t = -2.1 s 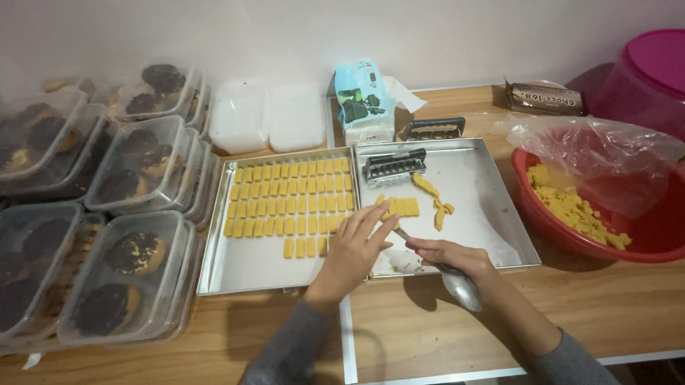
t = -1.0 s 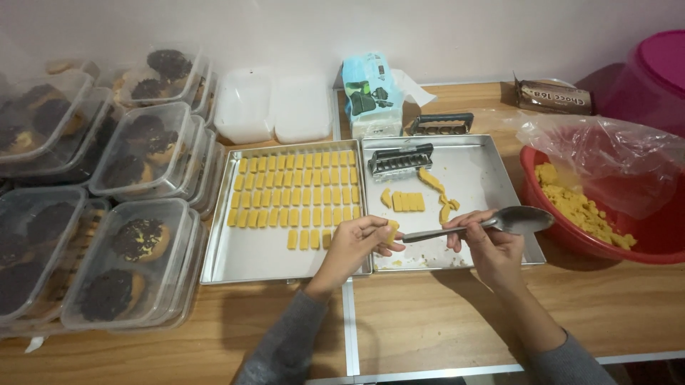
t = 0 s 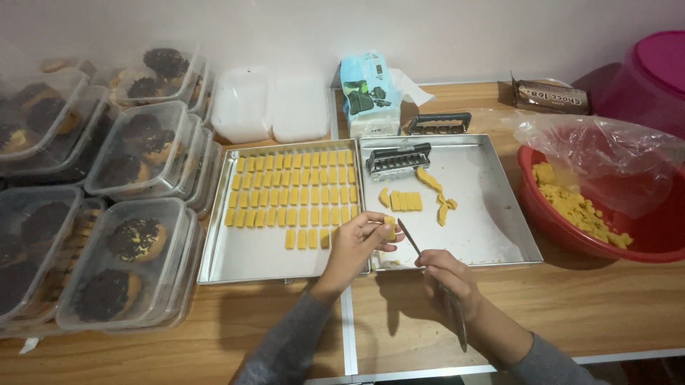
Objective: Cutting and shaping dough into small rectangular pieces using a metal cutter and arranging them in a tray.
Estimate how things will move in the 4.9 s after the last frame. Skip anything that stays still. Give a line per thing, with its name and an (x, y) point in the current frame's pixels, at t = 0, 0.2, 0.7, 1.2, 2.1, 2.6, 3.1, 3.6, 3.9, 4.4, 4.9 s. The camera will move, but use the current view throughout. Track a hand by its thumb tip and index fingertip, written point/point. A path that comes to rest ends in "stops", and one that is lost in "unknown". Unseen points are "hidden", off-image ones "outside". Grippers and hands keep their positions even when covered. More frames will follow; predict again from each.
metal spoon: (437, 280) (434, 281) (430, 287) (439, 278) (432, 280) (419, 282) (418, 281) (416, 277) (419, 273) (458, 221) (444, 230)
left hand: (391, 227)/(393, 225) (393, 229)/(393, 226) (392, 227)/(393, 225) (389, 226)/(391, 223) (375, 219)/(389, 207) (380, 221)/(389, 201) (376, 220)/(389, 198) (372, 217)/(392, 204) (371, 217)/(390, 204) (389, 228)/(388, 207) (389, 230)/(376, 197)
right hand: (429, 277)/(432, 273) (423, 280)/(426, 274) (431, 289)/(422, 278) (431, 271)/(433, 270) (428, 278)/(422, 271) (412, 286)/(413, 280) (410, 289)/(414, 282) (410, 283)/(409, 279) (397, 287)/(412, 272) (457, 223)/(456, 223) (447, 232)/(449, 234)

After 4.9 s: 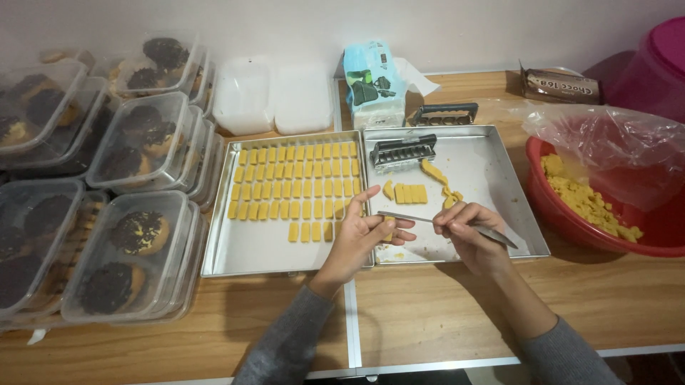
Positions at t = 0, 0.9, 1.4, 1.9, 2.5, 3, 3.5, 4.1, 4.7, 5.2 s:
metal spoon: (449, 224) (445, 226) (446, 223) (466, 240) (462, 242) (433, 260) (430, 265) (427, 268) (427, 263) (439, 245)
rectangular yellow dough piece: (387, 230) (386, 231) (385, 230) (379, 218) (378, 215) (379, 210) (378, 213) (377, 216) (377, 215) (363, 210)
left hand: (393, 224)/(380, 189) (392, 224)/(379, 188) (391, 222)/(381, 187) (374, 211)/(370, 189) (372, 209)/(371, 188) (374, 211)/(373, 184) (364, 202)/(374, 187) (368, 205)/(377, 190) (365, 203)/(377, 191) (364, 204)/(366, 193)
right hand: (453, 225)/(454, 228) (447, 234)/(451, 233) (449, 228)/(450, 229) (484, 235)/(471, 237) (475, 238)/(465, 242) (445, 269)/(434, 264) (440, 271)/(432, 266) (435, 276)/(427, 271) (434, 270)/(428, 265) (447, 254)/(440, 247)

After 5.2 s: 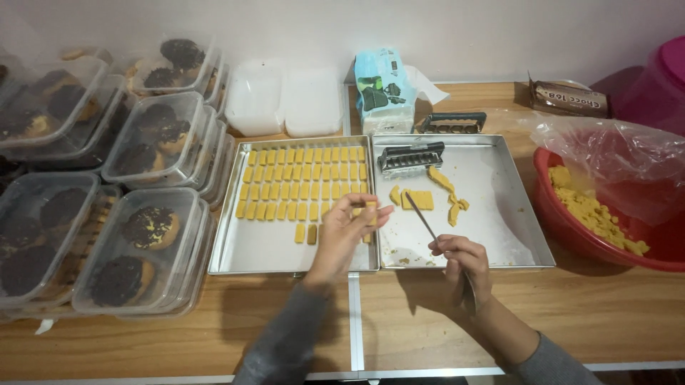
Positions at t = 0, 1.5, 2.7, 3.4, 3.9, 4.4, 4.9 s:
metal spoon: (445, 250) (451, 239) (452, 238) (462, 227) stops
rectangular yellow dough piece: (371, 213) (288, 232) stops
left hand: (373, 207)/(374, 197) (290, 228)/(288, 225) (291, 245)/(290, 226) (291, 241)/(287, 223) stops
right hand: (454, 260)/(447, 253) (461, 239)/(454, 238) (462, 237)/(457, 234) (473, 226)/(468, 226) stops

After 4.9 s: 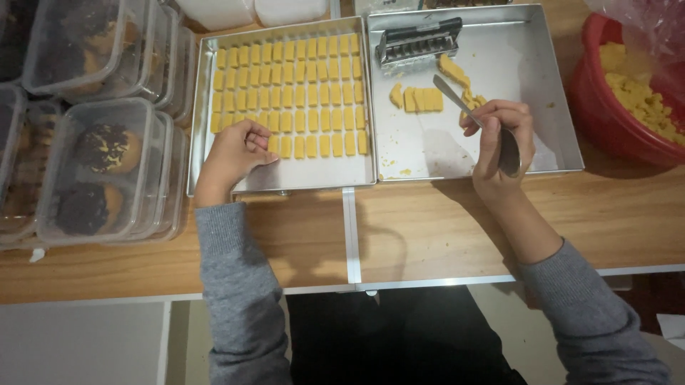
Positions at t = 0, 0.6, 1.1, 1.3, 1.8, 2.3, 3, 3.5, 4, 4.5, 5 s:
metal spoon: (478, 121) (480, 123) (481, 122) (481, 123) (480, 123) (479, 123) (487, 138) (468, 155) (460, 158) (465, 154) (465, 153)
left hand: (275, 160)/(268, 136) (273, 161)/(268, 136) (274, 161)/(268, 137) (273, 162)/(267, 137) (274, 163)/(267, 136) (274, 166)/(270, 135) (275, 140)/(262, 130) (369, 156)/(364, 143) (396, 194)/(392, 178) (390, 190)/(384, 181) (386, 187)/(386, 180)
right hand: (497, 120)/(484, 121) (499, 121)/(485, 121) (500, 121)/(486, 121) (499, 120)/(485, 121) (499, 120)/(485, 122) (499, 121)/(486, 122) (471, 153)/(479, 134) (449, 172)/(453, 159) (442, 170)/(444, 158) (449, 159)/(451, 153) (449, 160)/(451, 153)

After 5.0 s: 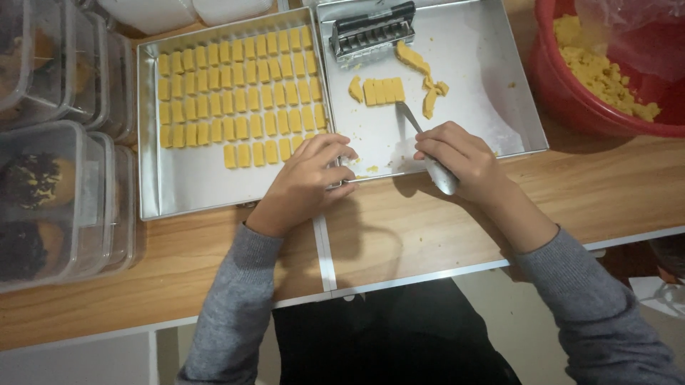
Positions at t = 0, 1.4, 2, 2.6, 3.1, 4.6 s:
left hand: (353, 187)/(352, 180) (357, 187)/(353, 180) (356, 186)/(353, 180) (357, 185)/(353, 180) (366, 187)/(354, 178) (366, 178)/(370, 179)

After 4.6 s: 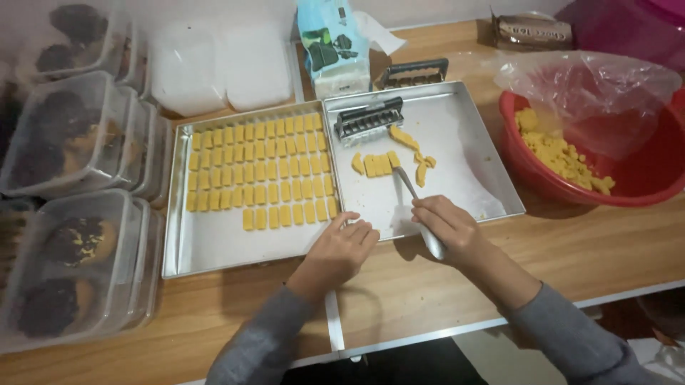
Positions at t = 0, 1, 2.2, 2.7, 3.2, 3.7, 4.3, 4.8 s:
metal spoon: (420, 211) (410, 199) (463, 172) (454, 178) (444, 180) (443, 181) (397, 196) (396, 194)
rectangular yellow dough piece: (394, 159) (386, 148) hidden (376, 160) (400, 192) (396, 192) (384, 206) (381, 207)
left hand: (369, 239)/(372, 239) (381, 245)/(371, 239) (378, 144)/(380, 128) (378, 155)/(377, 150) (396, 203)/(399, 188) (393, 193)/(400, 177) (387, 217)/(383, 193) (383, 214)/(379, 195)
right hand: (406, 225)/(410, 213) (405, 228)/(399, 198) (465, 176)/(454, 165) (457, 185)/(444, 175) (442, 187)/(428, 179) (443, 189)/(431, 180) (369, 224)/(378, 191) (378, 214)/(378, 196)

